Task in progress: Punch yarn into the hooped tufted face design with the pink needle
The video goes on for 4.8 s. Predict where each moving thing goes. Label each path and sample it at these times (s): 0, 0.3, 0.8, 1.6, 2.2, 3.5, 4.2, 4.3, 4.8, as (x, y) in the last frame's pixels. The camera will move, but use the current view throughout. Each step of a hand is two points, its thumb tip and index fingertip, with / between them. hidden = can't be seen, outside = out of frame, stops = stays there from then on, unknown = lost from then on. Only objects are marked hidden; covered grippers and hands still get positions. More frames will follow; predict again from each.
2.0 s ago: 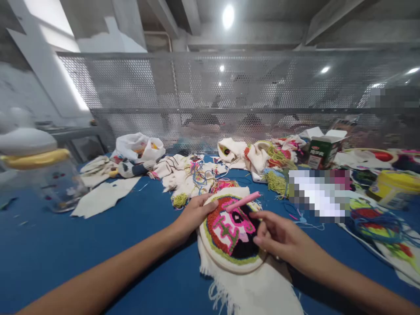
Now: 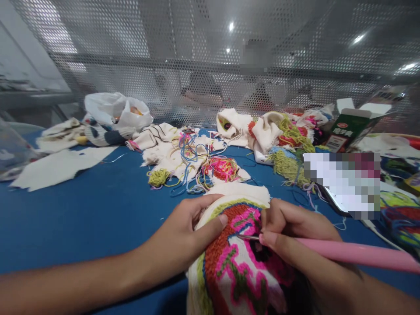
pink punch needle: (331, 251) (309, 245) (278, 246) (311, 231) (318, 226) (325, 233) (299, 250) (283, 262) (279, 268)
embroidery hoop with tufted face fabric: (249, 270) (246, 265) (241, 264) (253, 275) (251, 276) (251, 275) (248, 274) (249, 278) (251, 278)
left hand: (237, 217)/(247, 202) (234, 215)/(244, 203) (227, 204)/(241, 200) (231, 211)/(244, 202) (231, 212)/(244, 200) (231, 213)/(243, 202) stops
right hand: (262, 229)/(277, 249) (249, 231)/(266, 249) (229, 227)/(241, 239) (251, 220)/(269, 241) (260, 220)/(280, 237) (259, 222)/(278, 241) (238, 234)/(254, 255) (231, 247)/(243, 258) (225, 253)/(238, 251)

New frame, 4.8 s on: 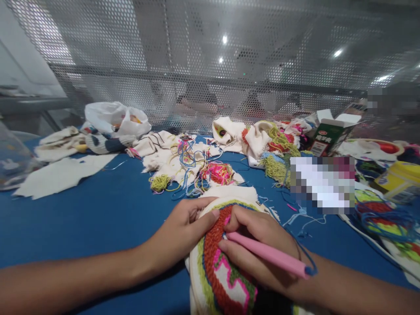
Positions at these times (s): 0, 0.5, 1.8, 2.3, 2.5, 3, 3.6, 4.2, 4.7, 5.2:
pink punch needle: (266, 252) (284, 220) (271, 233) (258, 241) (262, 232) (274, 220) stops
left hand: (227, 212)/(239, 208) (228, 212)/(238, 206) (224, 210)/(234, 208) (224, 208)/(229, 222) (224, 209)/(230, 220) (224, 210)/(232, 217) (225, 209)/(236, 210) stops
right hand: (223, 244)/(233, 242) (242, 221)/(255, 231) (228, 230)/(238, 241) (222, 239)/(235, 244) (225, 232)/(233, 237) (235, 228)/(245, 233) (235, 223)/(243, 225) stops

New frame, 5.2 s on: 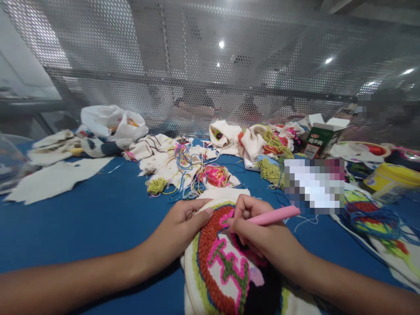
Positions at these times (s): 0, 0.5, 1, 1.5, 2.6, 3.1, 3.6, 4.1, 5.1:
pink punch needle: (265, 219) (265, 218) (269, 217) (273, 214) (249, 246) (271, 208) (249, 251) (276, 214) (258, 241)
left hand: (220, 210)/(232, 209) (220, 211)/(232, 209) (220, 210)/(232, 209) (220, 211)/(231, 208) (219, 211)/(229, 219) (219, 211)/(231, 210) (218, 210)/(229, 216) (219, 210)/(232, 207) (220, 212)/(233, 209)
right hand: (231, 225)/(240, 226) (230, 224)/(238, 225) (233, 223)/(241, 226) (236, 217)/(246, 222) (216, 248)/(227, 251) (236, 215)/(251, 223) (214, 249)/(225, 252) (238, 221)/(252, 231) (222, 243)/(226, 242)

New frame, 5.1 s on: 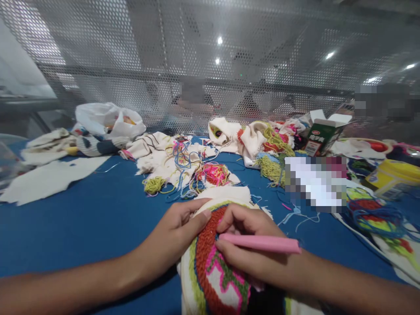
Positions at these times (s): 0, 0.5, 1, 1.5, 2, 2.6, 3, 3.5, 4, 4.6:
pink punch needle: (259, 242) (270, 252) (275, 260) stops
embroidery hoop with tufted face fabric: (238, 264) (238, 273) (239, 278) stops
left hand: (219, 212)/(233, 209) (216, 212)/(207, 229) (217, 214)/(204, 231) stops
right hand: (221, 244)/(226, 243) (227, 259)/(232, 259) (229, 267)/(233, 266) (229, 268)/(233, 266) (228, 268)/(232, 266) (229, 266)/(233, 264) (228, 269)/(231, 265) stops

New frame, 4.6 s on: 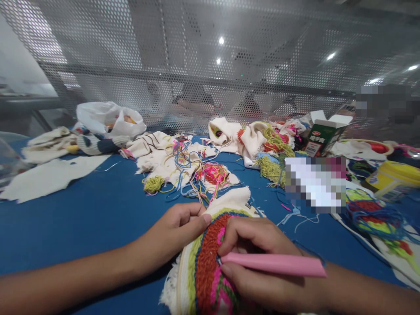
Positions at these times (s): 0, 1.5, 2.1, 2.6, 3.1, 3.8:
pink punch needle: (272, 263) (271, 253) stops
embroidery hoop with tufted face fabric: (237, 278) (237, 273) (238, 272) (238, 272) (238, 272) (239, 269)
left hand: (217, 214)/(204, 232) (217, 219)/(212, 228) stops
right hand: (224, 269)/(230, 267) (227, 256)/(232, 259) stops

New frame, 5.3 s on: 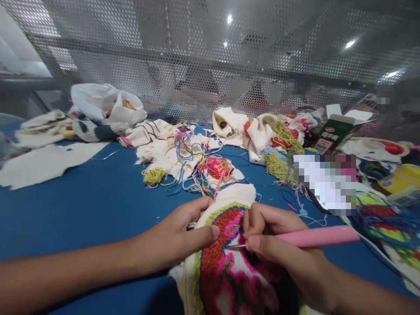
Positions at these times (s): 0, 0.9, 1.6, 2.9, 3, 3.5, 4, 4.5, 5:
pink punch needle: (302, 239) (307, 244) (284, 219) (276, 214) stops
left hand: (226, 227)/(227, 222) (224, 228)/(220, 224) (216, 246)/(231, 240) (214, 238)/(215, 242) (214, 240)/(214, 246) (211, 238)/(228, 237) (222, 253)/(229, 245) (220, 249)/(226, 249) (208, 221)/(210, 227)
right hand: (246, 237)/(263, 250) (246, 233)/(261, 249) (246, 223)/(258, 234) (244, 218)/(256, 233) (243, 218)/(256, 233) (244, 213)/(257, 228) stops

